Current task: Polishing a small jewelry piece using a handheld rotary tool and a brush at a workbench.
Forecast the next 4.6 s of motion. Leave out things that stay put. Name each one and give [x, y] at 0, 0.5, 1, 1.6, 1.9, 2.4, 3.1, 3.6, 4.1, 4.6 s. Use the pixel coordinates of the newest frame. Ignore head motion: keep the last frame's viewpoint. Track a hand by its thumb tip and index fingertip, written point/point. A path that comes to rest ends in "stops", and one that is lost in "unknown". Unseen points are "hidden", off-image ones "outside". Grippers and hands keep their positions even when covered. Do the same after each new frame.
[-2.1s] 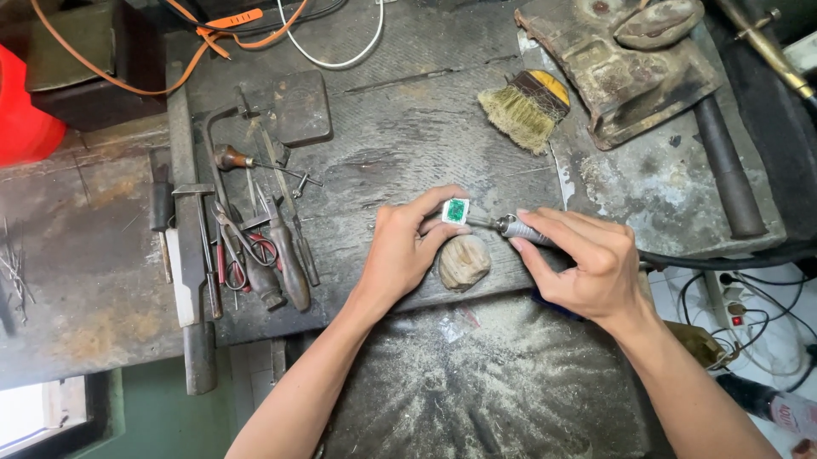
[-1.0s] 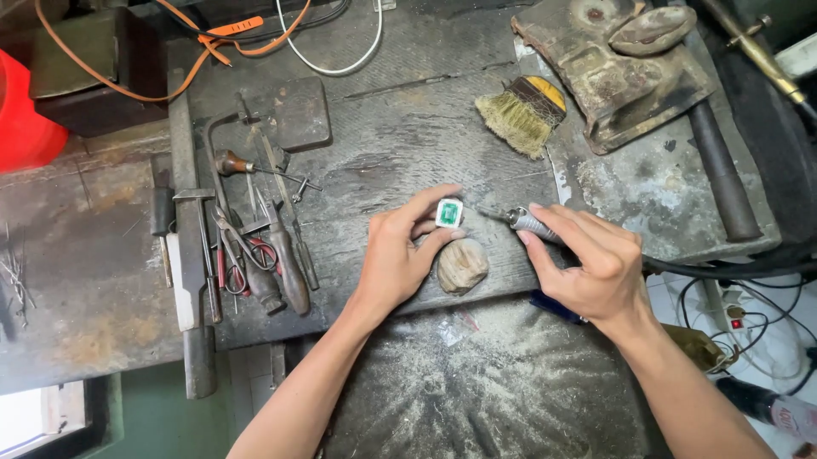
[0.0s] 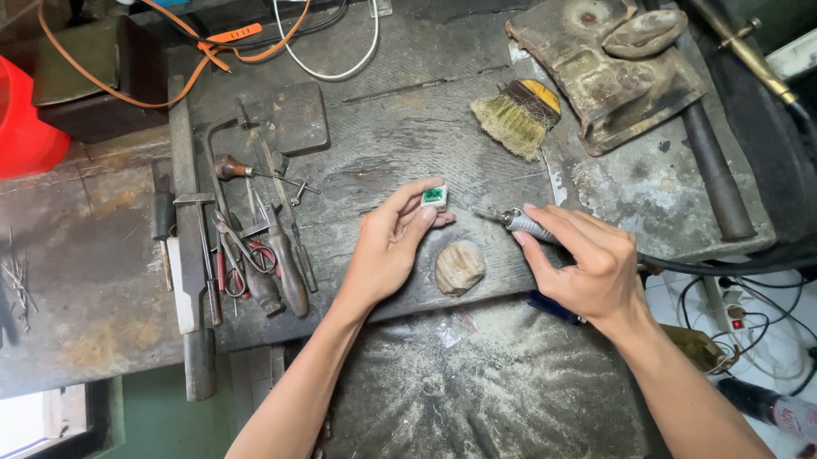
silver ring with green gemstone: [434, 198] [439, 216] [449, 216] [457, 218] stops
left hand: [428, 210]/[440, 179] [458, 231]/[449, 194] [461, 231]/[459, 196] [460, 232]/[464, 199] stops

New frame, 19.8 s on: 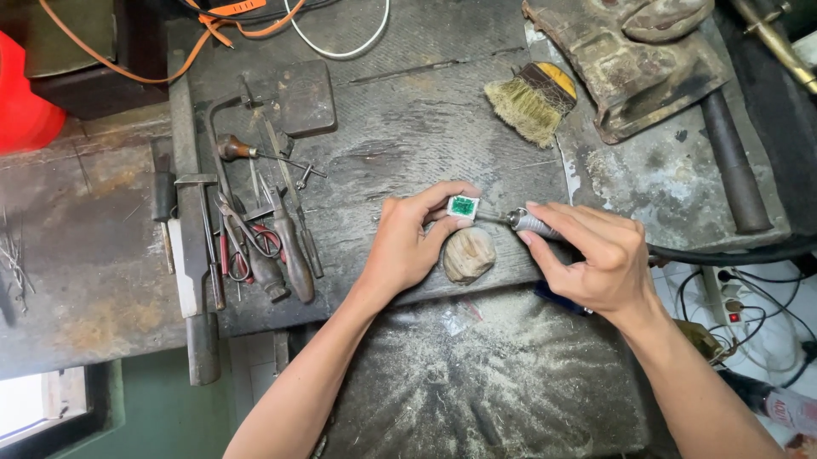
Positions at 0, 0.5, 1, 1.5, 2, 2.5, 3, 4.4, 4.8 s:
silver ring with green gemstone: [463, 207] [462, 206] [447, 202] [450, 196] [453, 198] [463, 205] stops
left hand: [468, 219]/[476, 190] [470, 219]/[475, 189] [469, 218]/[440, 182] [466, 222]/[451, 176] [460, 212]/[458, 182] [475, 218]/[475, 188] [473, 218]/[477, 192] stops

